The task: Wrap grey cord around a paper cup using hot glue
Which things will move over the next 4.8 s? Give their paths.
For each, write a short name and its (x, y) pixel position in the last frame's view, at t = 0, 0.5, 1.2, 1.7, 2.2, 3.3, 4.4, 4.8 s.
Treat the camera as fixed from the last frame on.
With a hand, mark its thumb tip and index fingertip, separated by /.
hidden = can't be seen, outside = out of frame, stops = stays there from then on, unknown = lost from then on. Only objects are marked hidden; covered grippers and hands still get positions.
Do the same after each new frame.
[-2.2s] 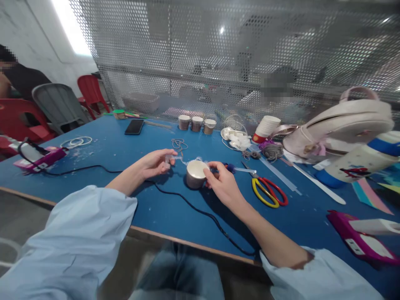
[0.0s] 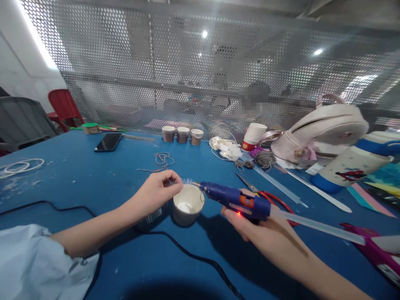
cord-wrapped paper cup: (188, 204) (186, 206) (184, 207) (183, 207) (182, 207) (182, 208) (183, 211) (189, 213)
blue hot glue gun: (239, 201) (212, 219) (206, 221) (205, 220) (203, 222) (201, 224) (203, 226) (246, 237)
right hand: (225, 208)/(230, 215) (215, 228)/(208, 221) (212, 221)/(210, 223) (213, 218)/(211, 223) (213, 216)/(212, 226) (224, 223)/(213, 232) (226, 229)/(215, 237) (236, 233)/(232, 235)

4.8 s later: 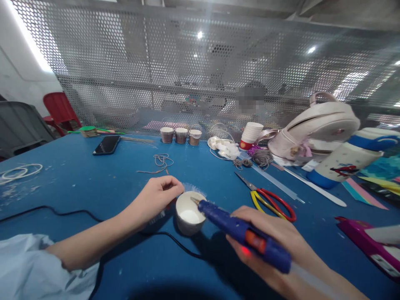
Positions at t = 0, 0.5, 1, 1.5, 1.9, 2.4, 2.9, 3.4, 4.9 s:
blue hot glue gun: (245, 234) (223, 187) (233, 184) (233, 184) (233, 184) (233, 184) (233, 184) (223, 187) (207, 229)
sheer pleated ribbon: (186, 187) (186, 188) (187, 189) (188, 189) (188, 189) (189, 192) (190, 191) (189, 192) (165, 213)
left hand: (185, 187)/(183, 196) (185, 190)/(182, 197) (186, 191)/(185, 197) (185, 191)/(185, 196) (186, 192)/(187, 197) (187, 194)/(188, 199) (184, 197)/(184, 201) (184, 198)/(180, 205) (196, 188)/(191, 194)
right hand: (235, 231)/(232, 232) (222, 195)/(221, 198) (238, 207)/(234, 208) (197, 196)/(191, 191) (195, 195)/(192, 194) (193, 193)/(190, 198) (215, 203)/(210, 196) (233, 201)/(236, 205) (217, 234)/(216, 235)

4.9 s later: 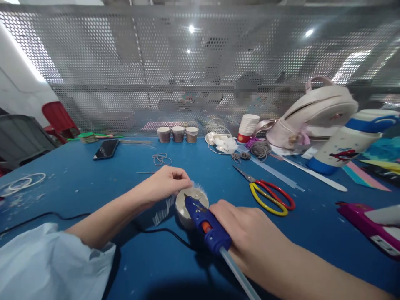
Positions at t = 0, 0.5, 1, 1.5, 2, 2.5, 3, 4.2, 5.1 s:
cord-wrapped paper cup: (187, 209) (185, 211) (186, 211) (185, 213) (186, 214) (185, 214) (185, 214) (194, 213) (194, 214)
blue hot glue gun: (207, 223) (206, 224) (206, 224) (203, 227) (204, 227) (203, 228) (202, 229) (232, 186) (234, 183)
sheer pleated ribbon: (164, 210) (161, 212) (160, 213) (159, 215) (159, 216) (158, 216) (162, 224) (172, 227) (174, 229)
left hand: (193, 184)/(189, 190) (192, 184)/(189, 191) (191, 185)/(188, 192) (192, 186)/(187, 192) (193, 186)/(187, 193) (192, 188)/(187, 194) (192, 188)/(187, 194) (187, 192)/(183, 197) (184, 193)/(182, 199)
right hand: (215, 227)/(215, 228) (214, 220)/(214, 227) (220, 219)/(220, 232) (220, 221)/(215, 233) (227, 222)/(219, 235) (220, 223)/(217, 235) (222, 223)/(216, 234) (226, 190)/(225, 193) (208, 197)/(202, 188)

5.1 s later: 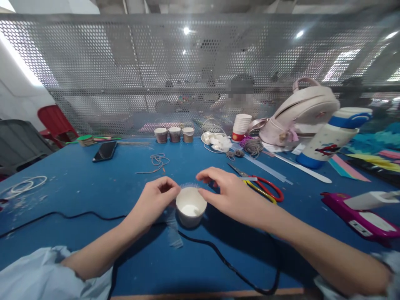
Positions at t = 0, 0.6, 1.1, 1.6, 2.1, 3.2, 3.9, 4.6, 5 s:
sheer pleated ribbon: (173, 221) (174, 220) (173, 220) (174, 220) (172, 218) (171, 213) stops
left hand: (181, 188)/(179, 194) (181, 188)/(179, 194) (181, 188)/(180, 193) (180, 189)/(181, 195) (183, 185)/(182, 190) (187, 186)/(184, 180) (185, 187)/(185, 191) (181, 183)/(182, 188) (183, 190)/(184, 184)
right hand: (203, 191)/(197, 184) (193, 189)/(188, 190) (189, 190)/(188, 193) (194, 196)/(192, 194) (198, 198)/(196, 195) (202, 183)/(199, 185) (211, 190)/(212, 196) (212, 192)/(213, 198) (213, 203)/(208, 207)

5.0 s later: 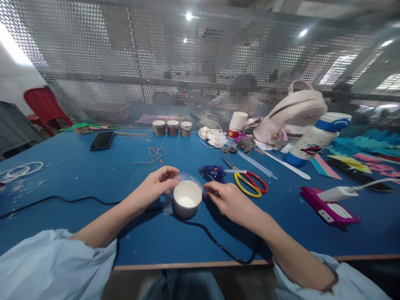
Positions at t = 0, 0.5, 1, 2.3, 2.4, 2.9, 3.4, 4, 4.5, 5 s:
blue hot glue gun: (213, 172) (214, 174) (214, 174) (228, 196) (223, 200) (211, 206) stops
sheer pleated ribbon: (169, 197) (184, 178) (190, 178) (173, 197) stops
left hand: (180, 179)/(181, 174) (176, 204)/(181, 202) (188, 203)/(190, 188) (188, 178)/(185, 183) stops
right hand: (207, 192)/(202, 196) (223, 183)/(233, 186) (210, 178)/(212, 182) (220, 208)/(221, 209) (219, 211)/(216, 212) (214, 214)/(211, 216) (213, 213)/(209, 215) (213, 212)/(210, 216) stops

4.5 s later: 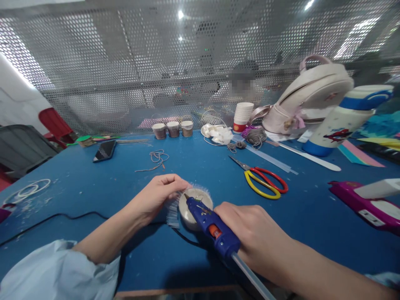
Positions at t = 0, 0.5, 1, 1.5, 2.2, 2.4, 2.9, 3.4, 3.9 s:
right hand: (221, 224)/(221, 231) (221, 222)/(222, 230) (223, 227)/(223, 232) (223, 225)/(221, 230) (222, 227)/(221, 231) (221, 224)/(223, 230) (226, 227)/(226, 231) (228, 229)/(224, 233) (222, 230)/(222, 235)

